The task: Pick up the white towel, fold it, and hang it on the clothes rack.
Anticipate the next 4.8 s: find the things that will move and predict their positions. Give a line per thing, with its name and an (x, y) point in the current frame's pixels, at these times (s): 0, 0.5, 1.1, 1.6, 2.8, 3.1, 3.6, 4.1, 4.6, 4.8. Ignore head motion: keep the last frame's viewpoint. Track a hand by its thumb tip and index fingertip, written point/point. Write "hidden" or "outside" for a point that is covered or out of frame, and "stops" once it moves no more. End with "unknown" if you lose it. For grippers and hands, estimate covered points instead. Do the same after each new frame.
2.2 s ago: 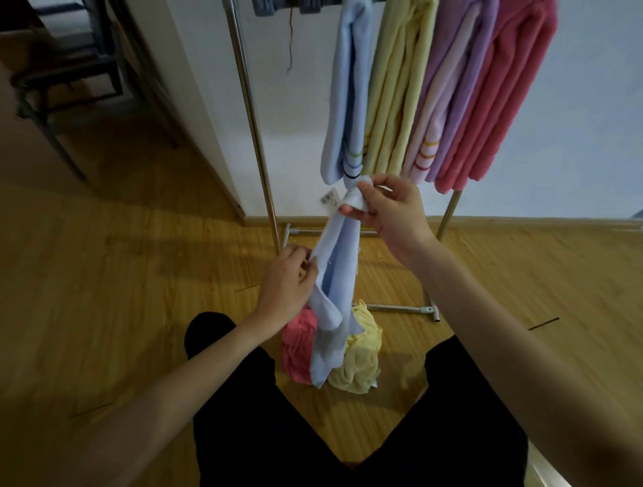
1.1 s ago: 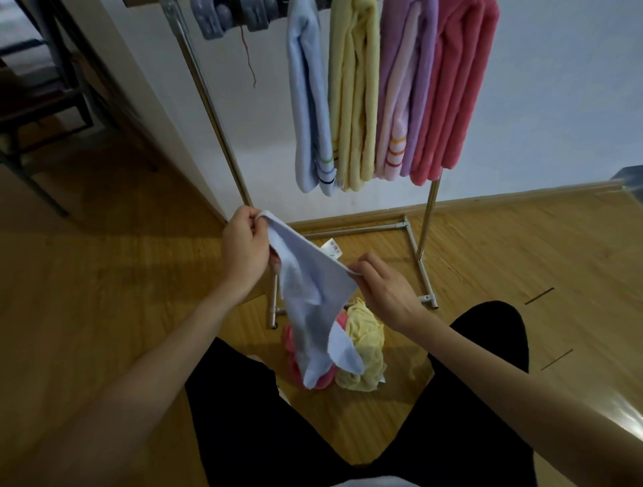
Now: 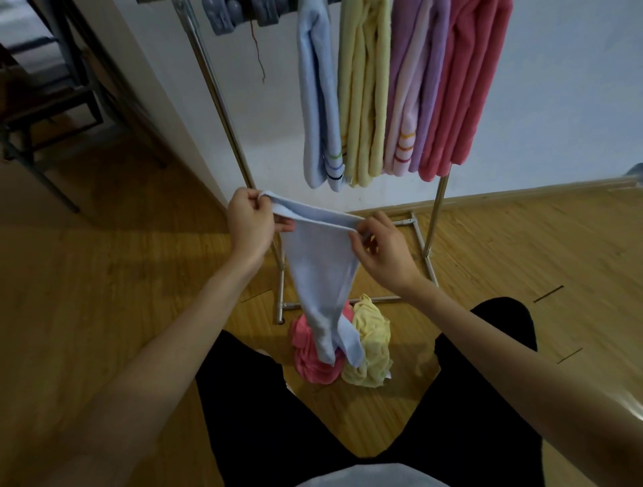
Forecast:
white towel: (321, 271) (333, 266) (332, 251) (339, 268) (339, 277) (333, 273) (336, 253) (334, 229) (343, 252) (329, 260)
left hand: (262, 195)/(265, 193) (268, 189)/(270, 183) (267, 156)/(282, 175) (299, 240)/(320, 251) (344, 195)/(344, 196) (346, 183)/(347, 173) (342, 160)/(332, 143) (341, 257)/(334, 247) (337, 262)/(333, 262) (339, 240)/(334, 241)
right hand: (353, 232)/(361, 239) (366, 205)/(374, 207) (391, 169)/(397, 157) (357, 168)/(352, 168) (347, 181)/(347, 178) (347, 172)/(340, 168) (348, 163)/(345, 141) (345, 139)/(348, 122) (409, 181)/(416, 175) (387, 247)/(397, 244)

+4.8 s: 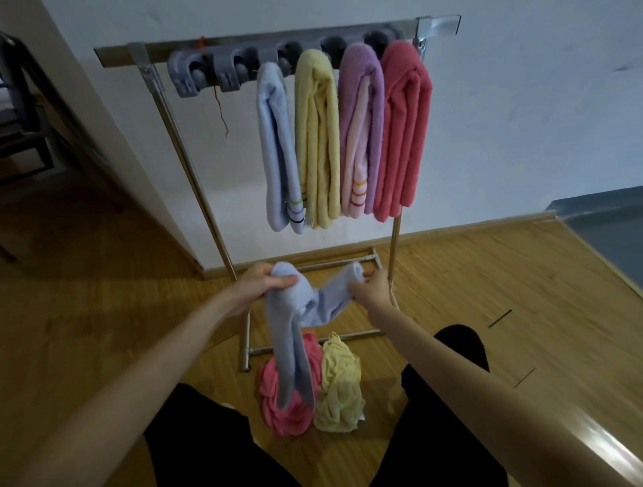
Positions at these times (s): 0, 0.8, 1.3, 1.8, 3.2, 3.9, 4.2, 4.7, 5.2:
white towel: (294, 301) (285, 318) (302, 291) (288, 249) (255, 142) (279, 136) (283, 137) (291, 141) (283, 147)
left hand: (302, 282)/(298, 282) (299, 298)/(287, 304) (281, 284)/(260, 292) (249, 231)/(262, 236) (239, 96)/(236, 45) (268, 164)/(247, 148) (243, 166)/(237, 176) (289, 175)/(280, 168) (255, 169)/(249, 175)
right hand: (349, 285)/(358, 282) (294, 302)/(309, 303) (339, 275)/(344, 274) (338, 251)/(318, 251) (289, 85)/(282, 50) (300, 132)/(298, 101) (310, 150)/(319, 152) (319, 155)/(324, 153) (295, 183)/(305, 187)

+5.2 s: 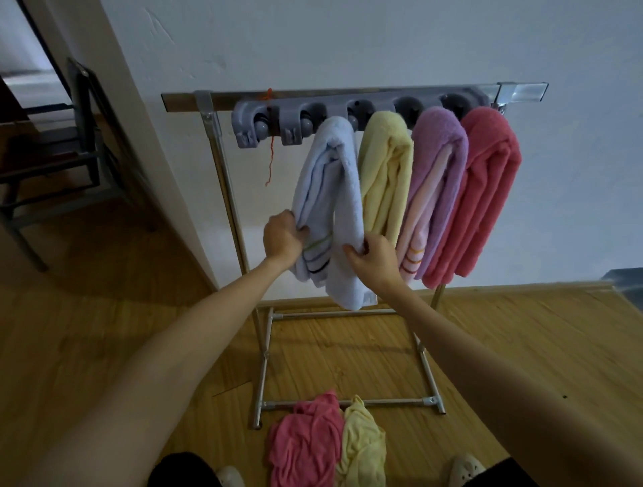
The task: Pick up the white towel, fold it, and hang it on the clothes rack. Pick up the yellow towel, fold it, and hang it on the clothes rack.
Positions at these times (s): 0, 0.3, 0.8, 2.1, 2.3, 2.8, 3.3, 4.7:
white towel: (340, 206) (312, 205) (326, 201) hidden hidden hidden hidden (339, 207)
left hand: (305, 224)/(297, 229) (284, 218)/(277, 219) (304, 233)/(295, 230) (330, 454)/(329, 454) (340, 444)/(340, 448) (360, 472)/(351, 460) (343, 481)/outside (372, 336)/(362, 346)
right hand: (349, 247)/(362, 255) (329, 246)/(330, 240) (342, 245)/(344, 248) (366, 454)/(364, 432) (373, 454)/(365, 433) (363, 447)/(363, 446) (370, 413)/(371, 414) (370, 383)/(380, 368)

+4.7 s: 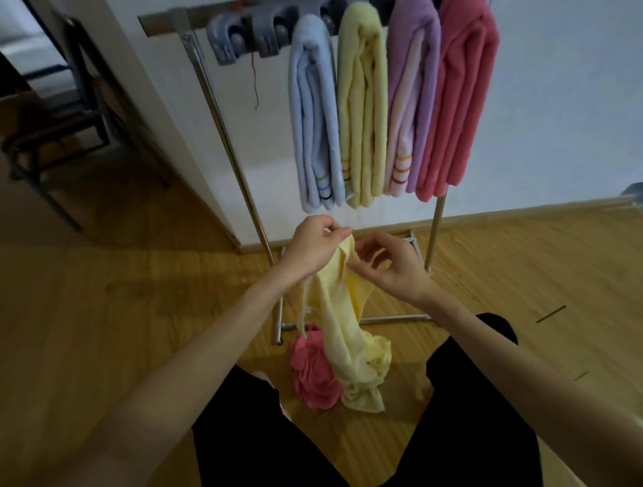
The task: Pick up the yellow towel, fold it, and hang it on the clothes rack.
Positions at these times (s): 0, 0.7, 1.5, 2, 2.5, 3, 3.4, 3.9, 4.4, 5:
yellow towel: (340, 306) (347, 290) (334, 282) (310, 288) (312, 299) (325, 298) (335, 269) (342, 281) (340, 274) (329, 293)
left hand: (350, 225)/(343, 237) (352, 242)/(333, 255) (288, 216)/(299, 209) (277, 211)/(287, 205) (270, 207)/(280, 200) (272, 225)/(278, 227) (271, 173)/(278, 171) (309, 233)/(344, 214) (323, 230)/(330, 229) (323, 201)/(319, 196)
right hand: (348, 262)/(358, 252) (377, 208)/(374, 210) (373, 252)/(363, 245) (345, 298)/(327, 285) (316, 294)/(323, 293) (369, 244)/(375, 242) (377, 173)/(385, 170) (367, 171)/(359, 165) (350, 169)/(339, 165) (335, 182)/(333, 177)

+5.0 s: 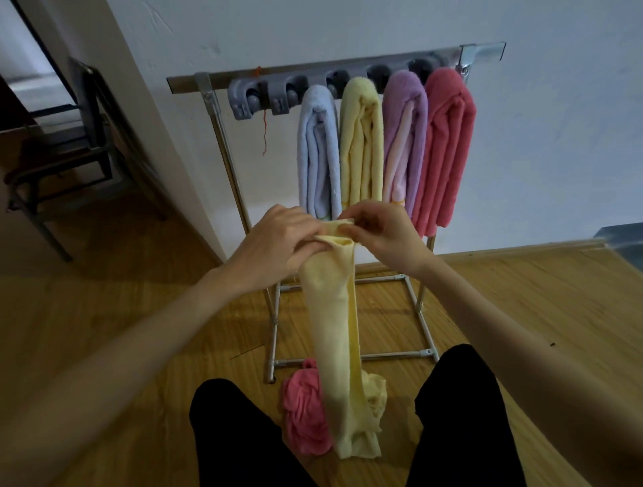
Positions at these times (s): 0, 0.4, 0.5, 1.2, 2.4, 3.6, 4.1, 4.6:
yellow towel: (334, 326) (330, 324) (329, 319) (332, 295) (326, 309) (293, 233) (254, 172) (258, 149)
left hand: (333, 242)/(328, 237) (335, 228)/(329, 224) (335, 225)/(327, 224) (326, 279)/(307, 238) (354, 285)/(341, 290) (251, 219)/(262, 223) (230, 139)/(233, 121) (237, 109)/(242, 99)
right hand: (343, 225)/(340, 220) (342, 220)/(336, 215) (341, 218)/(334, 214) (343, 220)/(338, 204) (368, 301)/(355, 277) (329, 231)/(309, 234) (274, 119)/(280, 140) (282, 125)/(286, 91)

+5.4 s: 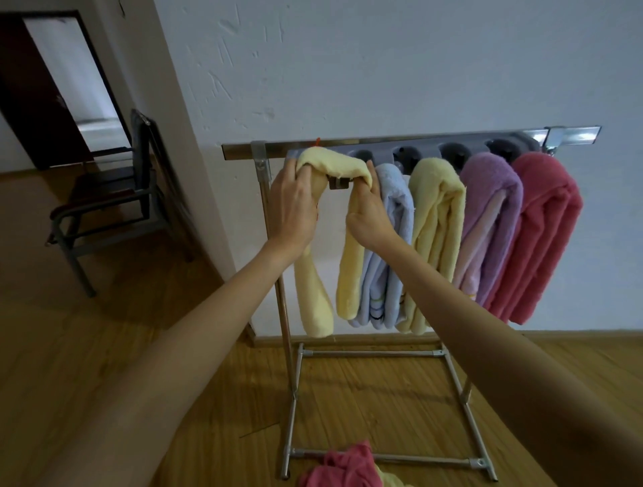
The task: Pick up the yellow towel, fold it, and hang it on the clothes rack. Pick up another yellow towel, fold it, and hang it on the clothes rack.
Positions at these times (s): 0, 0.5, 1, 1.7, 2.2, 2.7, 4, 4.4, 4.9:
yellow towel: (327, 166) (331, 228) (340, 259) (337, 299) stops
yellow towel: (392, 480) (392, 480) (392, 480) (392, 480) (392, 480) (376, 454) outside outside outside
left hand: (307, 195)/(307, 167) (308, 229)/(323, 201) (339, 259)/(336, 227) (334, 412)/(315, 379) outside outside (398, 475)/(405, 473) (392, 447)/(392, 431) (381, 417)/(394, 415)
right hand: (357, 209)/(362, 166) (357, 237)/(350, 224) (364, 249)/(351, 237) (370, 387)/(370, 360) unknown

